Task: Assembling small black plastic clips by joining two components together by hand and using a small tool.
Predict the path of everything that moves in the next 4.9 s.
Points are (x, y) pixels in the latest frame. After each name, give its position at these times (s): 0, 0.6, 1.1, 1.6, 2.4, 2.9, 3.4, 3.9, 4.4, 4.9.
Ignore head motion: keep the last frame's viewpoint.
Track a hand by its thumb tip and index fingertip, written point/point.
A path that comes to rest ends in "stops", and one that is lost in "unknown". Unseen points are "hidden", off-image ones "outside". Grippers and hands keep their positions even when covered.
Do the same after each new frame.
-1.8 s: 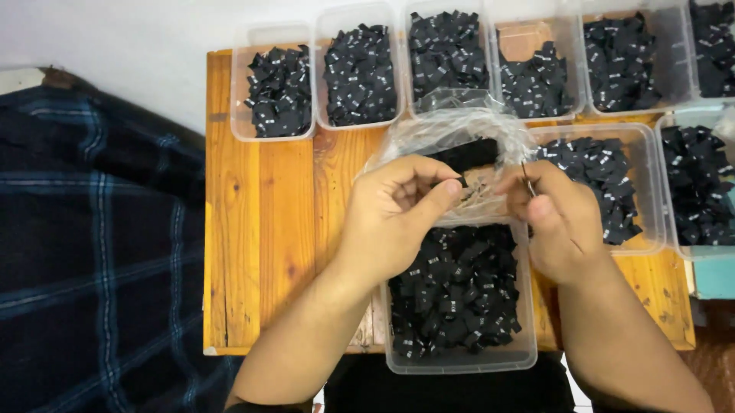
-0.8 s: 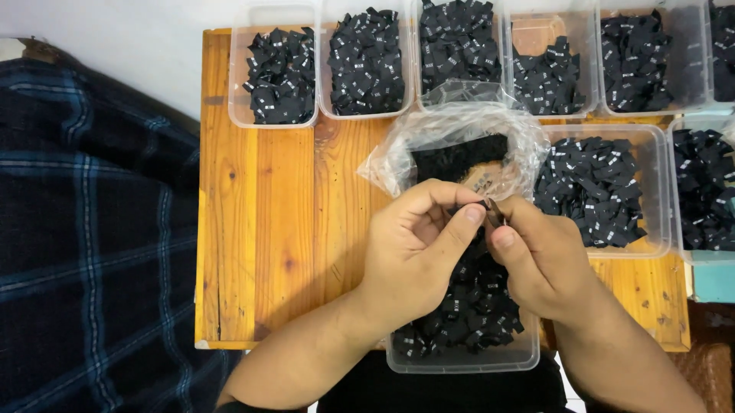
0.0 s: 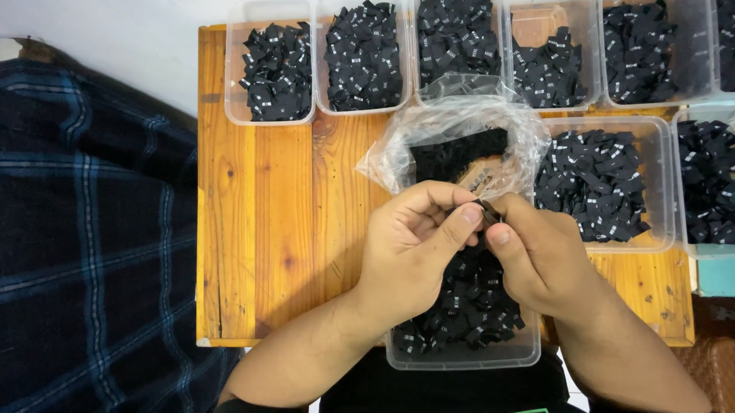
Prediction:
small black fabric label: (477, 203) (475, 203) (492, 217) (478, 208) (493, 215) (493, 216) (494, 215) (473, 225) (480, 240) (476, 240)
black thread snips: (491, 213) (488, 213) (554, 209) (532, 221) (559, 207) (555, 205) (558, 201) (506, 221) (499, 235) (496, 235)
left hand: (475, 212)/(477, 205) (472, 210)/(474, 209) (489, 227)/(485, 163) (476, 218)/(463, 151) (490, 226)/(491, 208) (493, 228)/(497, 209) (489, 223)/(491, 212) (468, 224)/(469, 226) (476, 238)/(473, 245) (473, 238)/(467, 246)
right hand: (495, 229)/(486, 235) (495, 225)/(494, 241) (509, 216)/(500, 196) (485, 228)/(493, 233) (507, 212)/(505, 211) (502, 213)/(503, 215) (512, 213)/(506, 212) (504, 230)/(483, 213) (497, 244)/(480, 228) (495, 246)/(482, 226)

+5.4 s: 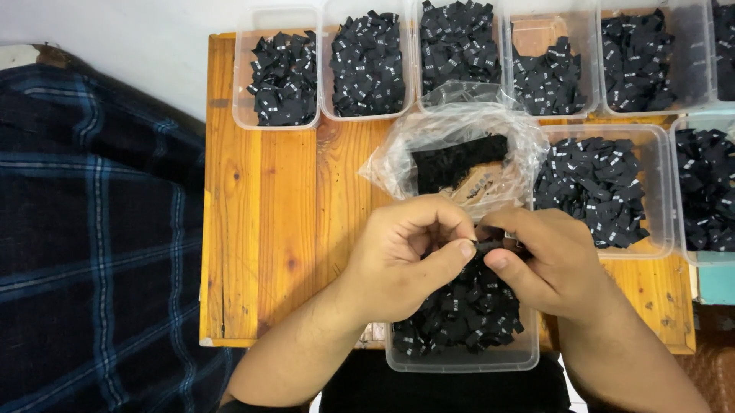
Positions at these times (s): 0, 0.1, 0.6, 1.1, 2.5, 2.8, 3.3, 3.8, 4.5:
small black fabric label: (475, 244) (478, 246) (475, 245) (481, 229) (469, 209) (467, 207) (463, 198) (468, 204) (469, 210)
black thread snips: (496, 242) (497, 244) (494, 243) (496, 224) (487, 217) (486, 216) (485, 208) (485, 209) (482, 214)
left hand: (472, 242)/(468, 250) (473, 243)/(470, 251) (474, 247)/(470, 252) (475, 233)/(475, 231) (470, 218)/(474, 211) (469, 217)/(473, 211) (462, 210)/(468, 201) (464, 212)/(474, 204) (469, 215)/(476, 215)
right hand: (492, 255)/(482, 235) (491, 257)/(481, 237) (490, 260)/(481, 249) (505, 232)/(492, 236) (491, 229)/(480, 221) (490, 229)/(481, 225) (490, 218)/(498, 237) (491, 221)/(490, 233) (486, 225)/(490, 240)

